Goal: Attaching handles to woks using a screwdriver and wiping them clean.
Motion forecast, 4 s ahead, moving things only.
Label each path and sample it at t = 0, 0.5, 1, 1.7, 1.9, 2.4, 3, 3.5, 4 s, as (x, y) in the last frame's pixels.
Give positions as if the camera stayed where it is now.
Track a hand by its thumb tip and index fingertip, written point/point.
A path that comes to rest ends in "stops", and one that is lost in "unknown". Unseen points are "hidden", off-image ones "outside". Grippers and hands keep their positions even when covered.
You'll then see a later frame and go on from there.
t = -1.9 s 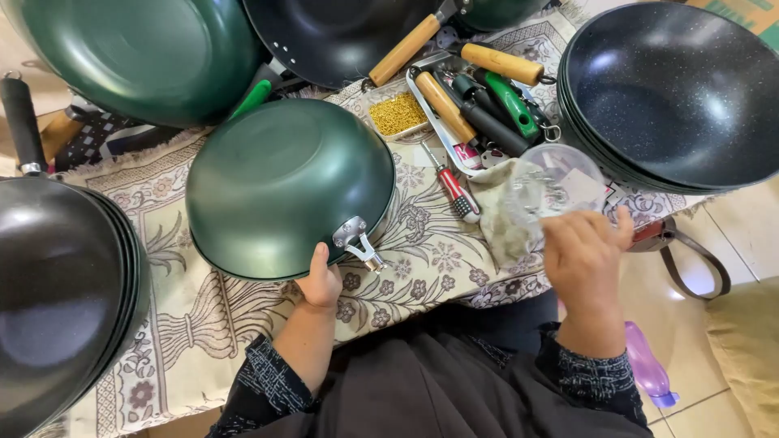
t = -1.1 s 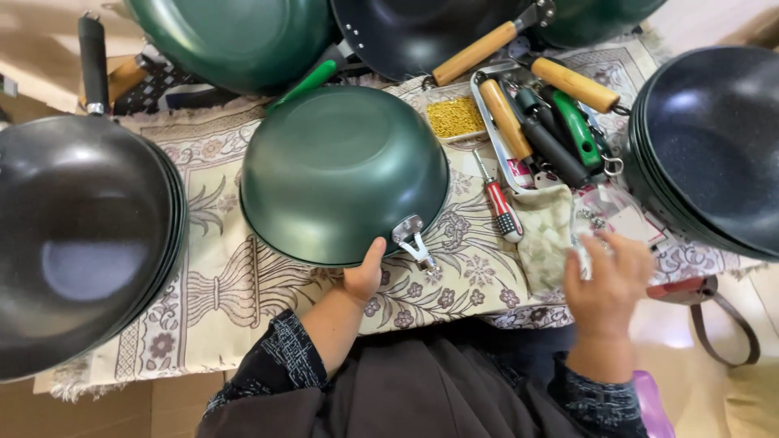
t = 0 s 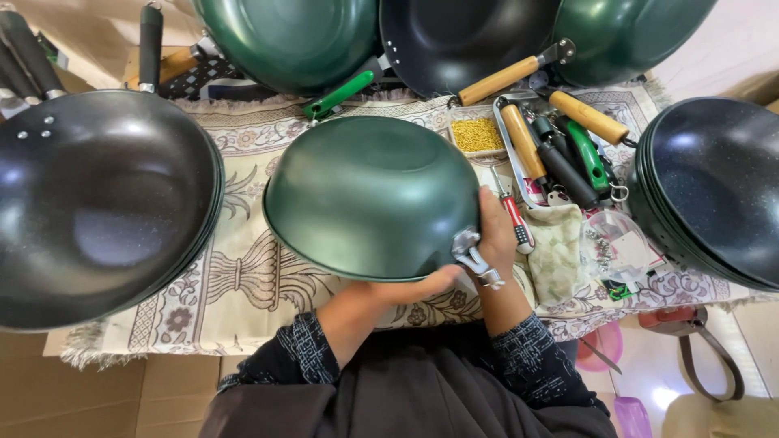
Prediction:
green wok with black speckled interior: (372, 197) (415, 168) (412, 144) (354, 176) (350, 177) (335, 187) (337, 181) stops
left hand: (472, 260)/(453, 221) (352, 240)/(342, 216) (315, 205)/(283, 170) (273, 212)/(250, 180) (272, 218)/(250, 188) (255, 233)/(234, 209) (286, 264)/(262, 239) (470, 240)/(473, 242) (455, 202)/(465, 189)
right hand: (473, 217)/(480, 188) (510, 196)/(503, 186) (479, 198)/(479, 200) (447, 222)/(441, 213) (443, 224)/(438, 207) (429, 234)/(427, 208) (471, 208)/(484, 187) (464, 202)/(470, 177) (460, 210)/(469, 194)

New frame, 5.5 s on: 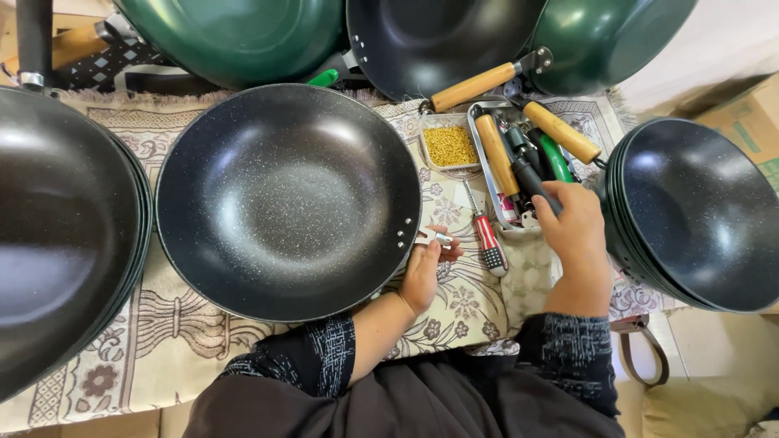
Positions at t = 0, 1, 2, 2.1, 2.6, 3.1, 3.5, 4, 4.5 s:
black handle grip with metal collar: (534, 186) (518, 224) (479, 271) (477, 271) (472, 268) (471, 268) (473, 271) (465, 260) (480, 262)
left hand: (433, 241)/(444, 230) (432, 243)/(446, 238) (432, 246)/(448, 242) (432, 246)/(448, 241) (430, 244)/(446, 240) (430, 245)/(446, 240) (431, 246)/(446, 241) (434, 247)/(446, 236) (465, 254)/(463, 252)
right hand: (535, 195)/(543, 186) (522, 240)/(521, 212) (471, 275)/(487, 263) (472, 270)/(487, 262) (475, 271)/(483, 265) (479, 277)/(482, 267) (480, 282)/(479, 264) (469, 267)/(468, 254) (484, 275)/(507, 250)

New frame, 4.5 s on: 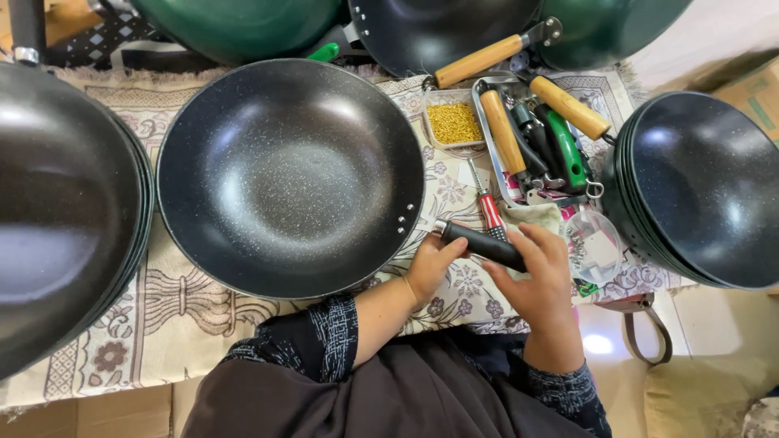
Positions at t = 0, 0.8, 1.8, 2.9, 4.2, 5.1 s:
green wok with black speckled interior: (291, 178) (297, 175) (295, 166) (293, 164) (293, 161) (289, 168)
black handle grip with metal collar: (483, 245) (483, 222) stops
bright green pan handle: (566, 148) (566, 148) (566, 148) (560, 135) (522, 150) (522, 150)
left hand: (468, 237)/(467, 235) (521, 234)/(511, 222) (513, 232)/(516, 218) stops
right hand: (487, 257)/(511, 231) (513, 236)/(545, 220) (587, 195)/(588, 185) (559, 169)/(569, 134) (565, 153)/(565, 138) (556, 140)/(570, 125)

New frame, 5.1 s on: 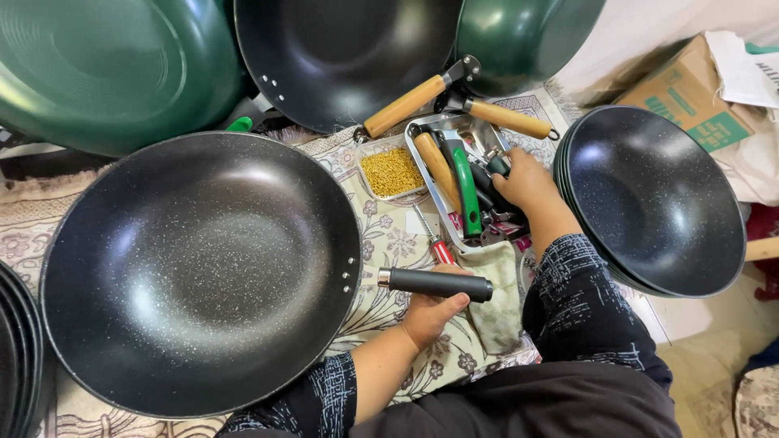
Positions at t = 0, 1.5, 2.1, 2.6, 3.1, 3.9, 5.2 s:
black handle grip with metal collar: (436, 283) (428, 289) (430, 291) (431, 298) stops
dark green end cap with long eye bolt: hidden (574, 372) (568, 375) (554, 351) (509, 330) (500, 329) (497, 318)
black handle with dark green end cap: (493, 174) (505, 197) stops
left hand: (469, 296)/(468, 276) (455, 301)/(452, 283) (455, 303)/(449, 283) (461, 311)/(458, 297) stops
right hand: (497, 175)/(509, 156) (578, 395)/(579, 359) (572, 398)/(573, 360) (553, 367)/(558, 337) (508, 343)/(510, 316) (497, 337)/(503, 318) (501, 328)/(506, 301)

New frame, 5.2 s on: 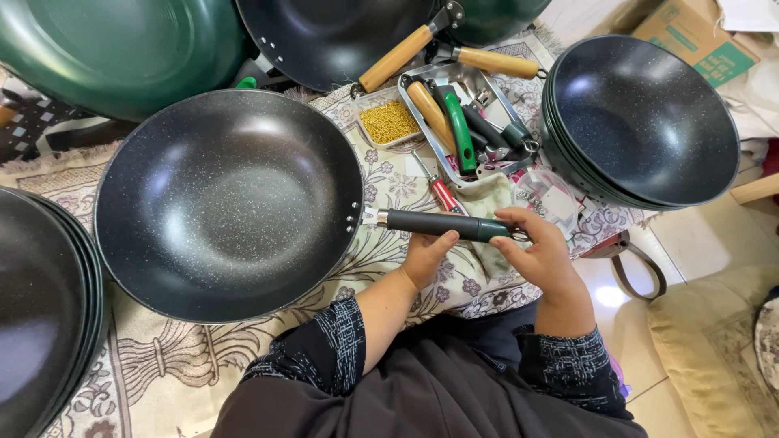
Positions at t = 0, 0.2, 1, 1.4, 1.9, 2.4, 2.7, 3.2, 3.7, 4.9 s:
left hand: (458, 229)/(458, 217) (479, 254)/(471, 234) (494, 244)/(481, 230) (492, 241)/(482, 227) (500, 250)/(492, 225) (499, 251)/(493, 226) stops
right hand: (498, 238)/(500, 212) (499, 230)/(496, 212) (512, 250)/(511, 246) (503, 242)/(506, 234) (501, 244)/(505, 230) (514, 238)/(513, 230) (513, 244)/(514, 231) (508, 247)/(509, 238) (516, 232)/(510, 246) (518, 239)/(523, 224)

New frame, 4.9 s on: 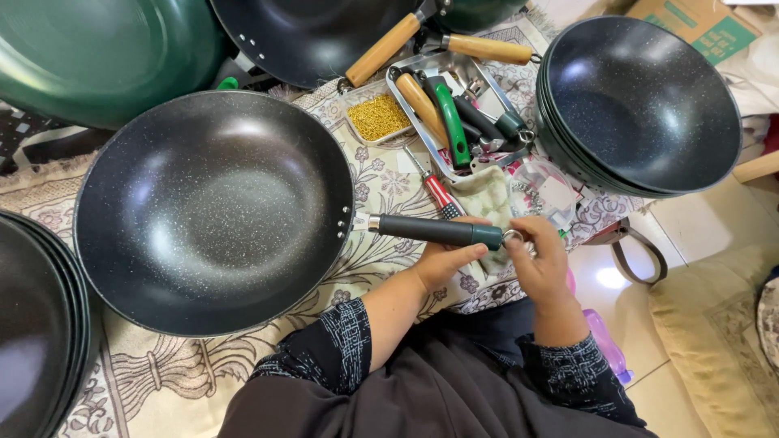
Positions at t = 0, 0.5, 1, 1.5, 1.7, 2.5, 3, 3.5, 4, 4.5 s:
right hand: (510, 237)/(515, 220) (509, 238)/(506, 235) (518, 246)/(526, 217) (504, 242)/(505, 229) (506, 244)/(508, 227) (504, 253)/(527, 229) (514, 234)/(510, 239) (506, 249)/(512, 235) (513, 227)/(504, 224) (516, 245)/(517, 234)

